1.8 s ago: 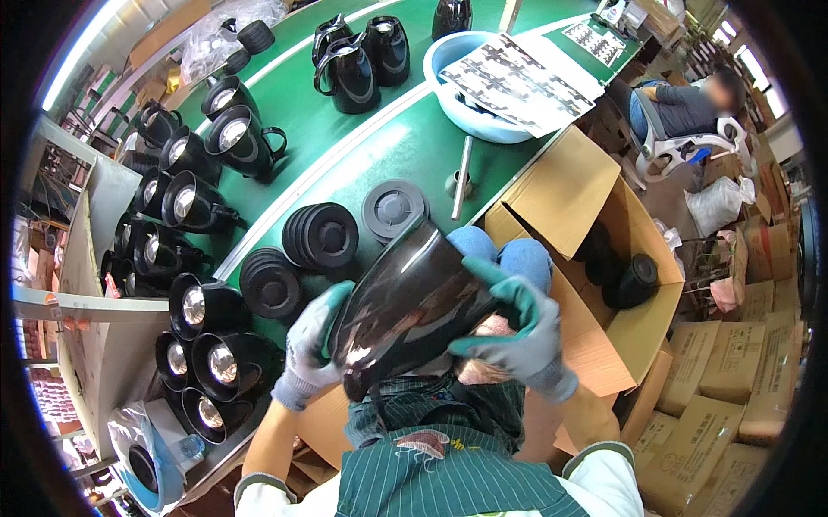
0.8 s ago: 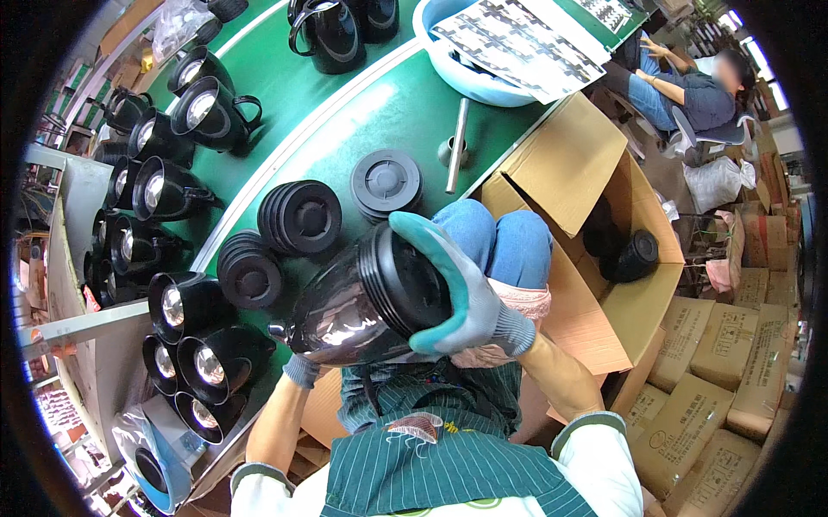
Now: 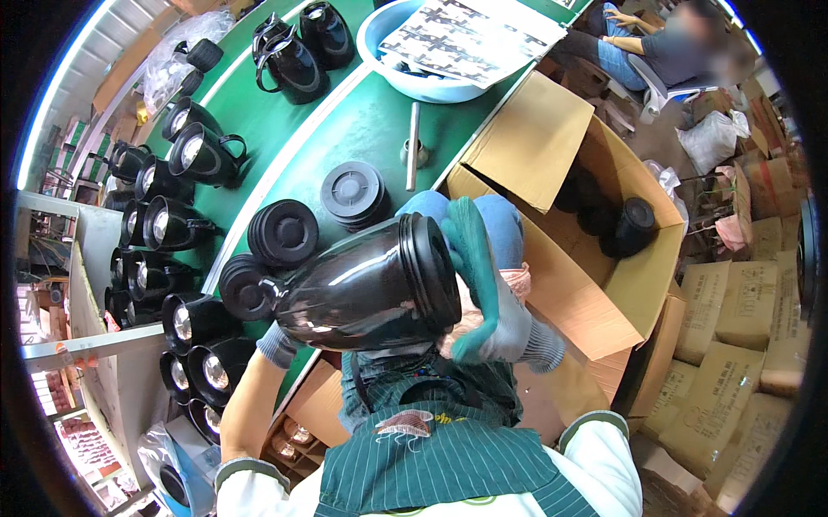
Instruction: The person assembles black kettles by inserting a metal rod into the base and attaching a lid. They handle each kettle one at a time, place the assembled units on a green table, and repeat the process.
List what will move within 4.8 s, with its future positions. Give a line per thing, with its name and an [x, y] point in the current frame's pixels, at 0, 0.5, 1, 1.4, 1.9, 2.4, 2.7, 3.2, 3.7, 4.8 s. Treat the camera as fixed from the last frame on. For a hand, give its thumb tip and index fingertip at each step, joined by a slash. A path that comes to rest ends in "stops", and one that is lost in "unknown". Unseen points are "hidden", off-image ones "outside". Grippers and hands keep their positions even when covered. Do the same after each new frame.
black kettle: [356, 291] [360, 306] [377, 309] [395, 315] [389, 285] [387, 291] [459, 291] [432, 352] [424, 361] [424, 361]
round black base lid: [433, 275] [407, 316] [446, 289] [479, 293] [493, 261] [504, 289] [532, 248] [435, 305] [419, 330] [419, 330]
metal T-handle wrench: [413, 149] [413, 149] [413, 149] [413, 149] [413, 149] [413, 149] [413, 149] [404, 144] [434, 283] [461, 317]
left hand: [318, 297]/[333, 277] [322, 297]/[341, 277] [315, 306]/[312, 275] [320, 298]/[322, 275] [327, 271]/[319, 237] [338, 283]/[333, 249] [402, 341]/[405, 285] [425, 159]/[395, 142] [408, 320]/[422, 266] [535, 254]/[541, 272]
right hand: [450, 359]/[457, 218] [406, 407]/[373, 316] [458, 312]/[435, 239] [462, 282]/[443, 247] [511, 261]/[464, 210] [504, 312]/[481, 228] [547, 246]/[513, 209] [435, 338]/[440, 240] [519, 238]/[462, 227] [403, 423]/[422, 395]

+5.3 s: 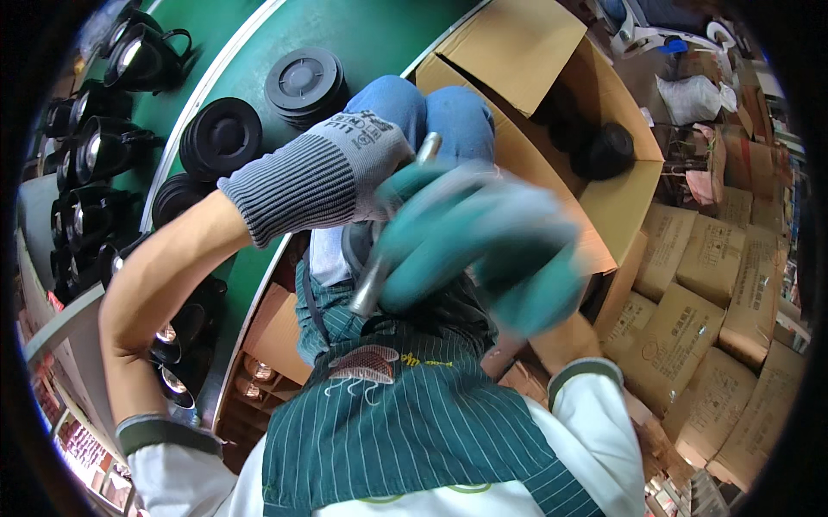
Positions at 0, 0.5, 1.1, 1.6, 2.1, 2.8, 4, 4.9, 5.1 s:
black kettle: [375, 278] [375, 278] [375, 278] [392, 279] [434, 35] outside outside stops
black kettle: [146, 58] [146, 58] [146, 58] [146, 58] [146, 58] [146, 58] [303, 153] [302, 239] [313, 243]
round black base lid: [369, 246] [369, 246] [369, 246] [400, 228] outside hidden hidden hidden hidden
round black base lid: [303, 80] [303, 80] [303, 80] [303, 80] [303, 80] [303, 80] hidden [272, 149] [298, 190]
metal T-handle wrench: [392, 230] [383, 176] [395, 214] outside [273, 29] stops
left hand: [407, 204]/[387, 183] [418, 227]/[360, 170] [377, 273]/[404, 185] [299, 4]/outside [244, 71]/outside [218, 1]/outside [192, 256]/[169, 228] [306, 263]/[306, 232] [261, 241]/[294, 219]
right hand: [522, 277]/[438, 200] [425, 113]/[389, 121] [477, 187]/[456, 179] [403, 296]/[420, 210] [546, 28]/[498, 9] outside/[310, 5] [322, 229]/[329, 171] [294, 222]/[253, 86] [332, 291]/[269, 129]

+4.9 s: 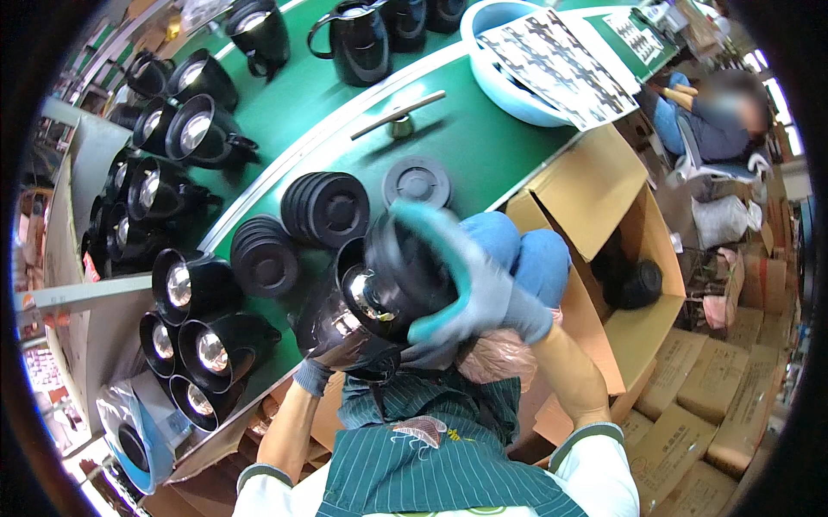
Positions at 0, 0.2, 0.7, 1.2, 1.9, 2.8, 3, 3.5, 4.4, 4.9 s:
black kettle: [352, 310] [363, 319] [377, 309] [386, 299] [416, 303] [412, 295] [449, 314] [470, 308] [501, 359] [490, 381]
round black base lid: [411, 265] [435, 313] [509, 341] [535, 327] [534, 314] [536, 331] [539, 310] [566, 312] [503, 324] [485, 361]
metal T-handle wrench: [399, 118] [399, 118] [399, 118] [399, 118] [399, 118] [399, 118] [399, 118] [399, 118] [436, 109] [487, 324]
left hand: [363, 340]/[372, 313] [336, 312]/[367, 300] [362, 303]/[389, 290] [362, 305]/[373, 284] [367, 305]/[367, 267] [321, 276]/[357, 264] [384, 295]/[397, 253] [415, 287]/[416, 248] [421, 146]/[423, 124] [488, 374]/[470, 302]
right hand: [414, 330]/[405, 199] [435, 391]/[426, 256] [484, 413]/[527, 295] [504, 400]/[538, 264] [524, 349]/[523, 263] [520, 391]/[539, 265] [542, 332]/[530, 258] [572, 318]/[554, 269] [492, 366]/[527, 275] [538, 265]/[502, 243]

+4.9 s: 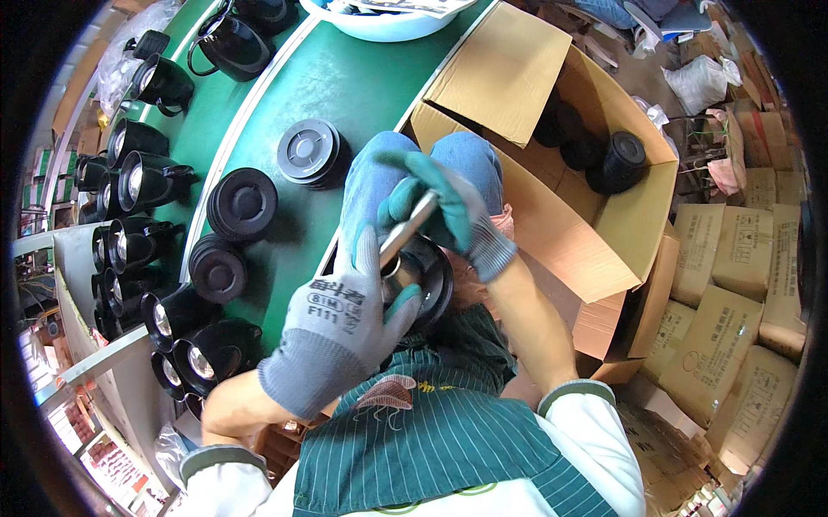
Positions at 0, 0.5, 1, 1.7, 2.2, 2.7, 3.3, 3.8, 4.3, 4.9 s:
black kettle: [420, 310] [420, 310] [420, 310] [396, 320] [319, 105] [180, 105] [187, 99] stops
black kettle: [162, 84] [162, 84] [162, 84] [162, 84] [162, 84] [162, 84] [145, 61] [194, 165] [325, 254] [307, 278]
round black base lid: [417, 282] [417, 282] [417, 282] [391, 281] [399, 52] hidden hidden hidden hidden hidden
metal T-handle wrench: [395, 248] [391, 272] [401, 267] [273, 92] [288, 103] stops
left hand: [405, 302]/[357, 231] [340, 236]/[338, 190] [488, 189]/[494, 220] [295, 86]/[292, 76] [264, 218]/[220, 153] [181, 106]/[171, 97] [139, 78]/[134, 66] [137, 232]/[128, 191] [292, 323]/[261, 294] [324, 310]/[314, 287]
right hand: [421, 164]/[384, 160] [445, 230]/[404, 211] [349, 390]/[354, 359] [410, 340]/[408, 259] [417, 49]/[363, 50] [351, 85]/[318, 106] [433, 107]/[397, 115] [257, 177]/[192, 98] [368, 277]/[371, 207] [315, 185]/[290, 123]

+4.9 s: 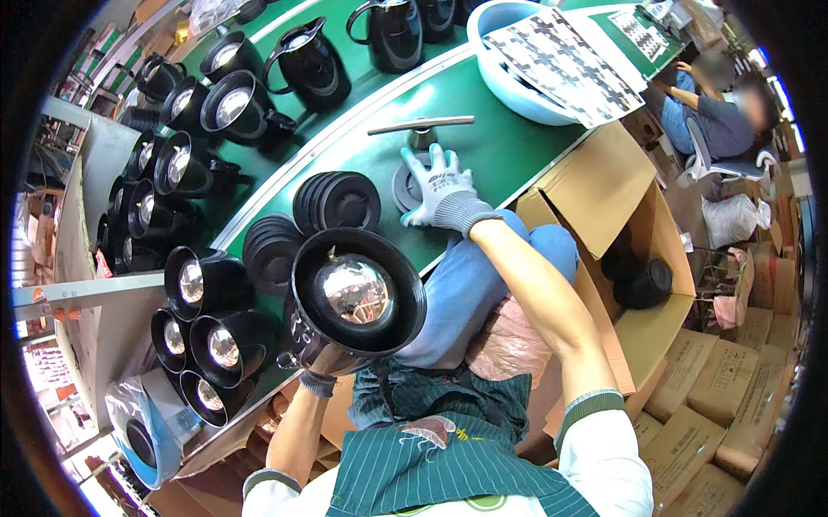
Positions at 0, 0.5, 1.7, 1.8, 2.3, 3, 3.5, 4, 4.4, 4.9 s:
black kettle: [353, 300] [373, 312] [443, 309] [443, 309] [384, 349] [379, 330] [431, 298] [431, 295] [421, 301] [426, 294]
round black base lid: [422, 186] [449, 300] [547, 308] [550, 311] [466, 401] [480, 363] [527, 305] [536, 299] [521, 321] [524, 311]
left hand: [363, 338]/[360, 313] [392, 323]/[398, 291] [398, 292]/[399, 261] [397, 289]/[399, 260] [454, 343]/[465, 317] [398, 293]/[405, 262] [397, 280]/[406, 253] [398, 287]/[405, 255] [389, 281]/[395, 251] [405, 276]/[409, 242]
right hand: [410, 221]/[408, 151] [448, 371]/[443, 236] [561, 353]/[549, 252] [559, 374]/[558, 257] [477, 465]/[465, 445] [497, 464]/[538, 371] [496, 381]/[547, 260] [536, 341]/[544, 262] [510, 405]/[563, 292] [536, 350]/[561, 261]

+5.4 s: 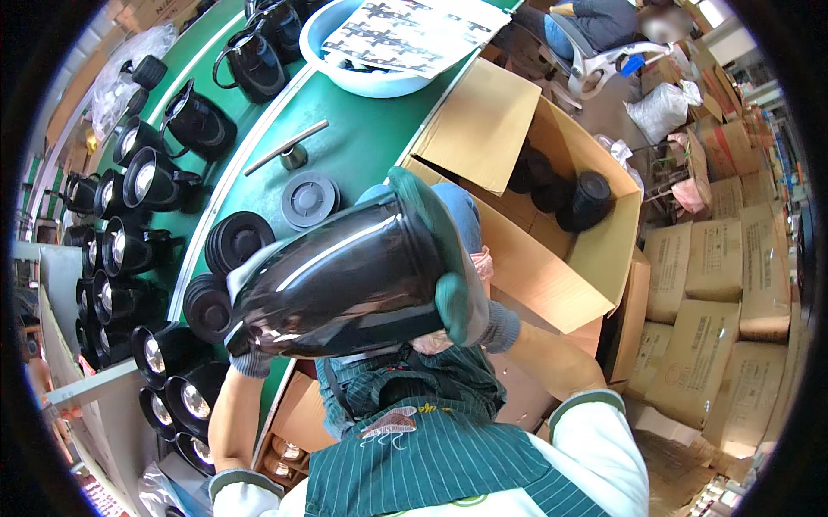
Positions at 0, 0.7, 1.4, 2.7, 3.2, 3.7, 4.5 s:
black kettle: [334, 280] [340, 282] [469, 288] [417, 333] stops
round black base lid: [427, 252] [450, 254] hidden [419, 301] stops
metal T-handle wrench: [288, 150] [288, 150] [288, 150] [317, 139] [416, 277] [391, 286] [398, 304]
left hand: [285, 283]/[276, 246] [287, 279]/[271, 233] [409, 373]/[409, 233] [313, 183]/[315, 149] [425, 309]/[395, 252] [434, 326]/[399, 248] [357, 265]/[364, 236]
right hand: [431, 277]/[410, 186] [463, 272]/[435, 223] [498, 249]/[478, 213] [509, 226]/[453, 212] [441, 207]/[406, 195] [360, 212]/[335, 216] [453, 270]/[421, 277]

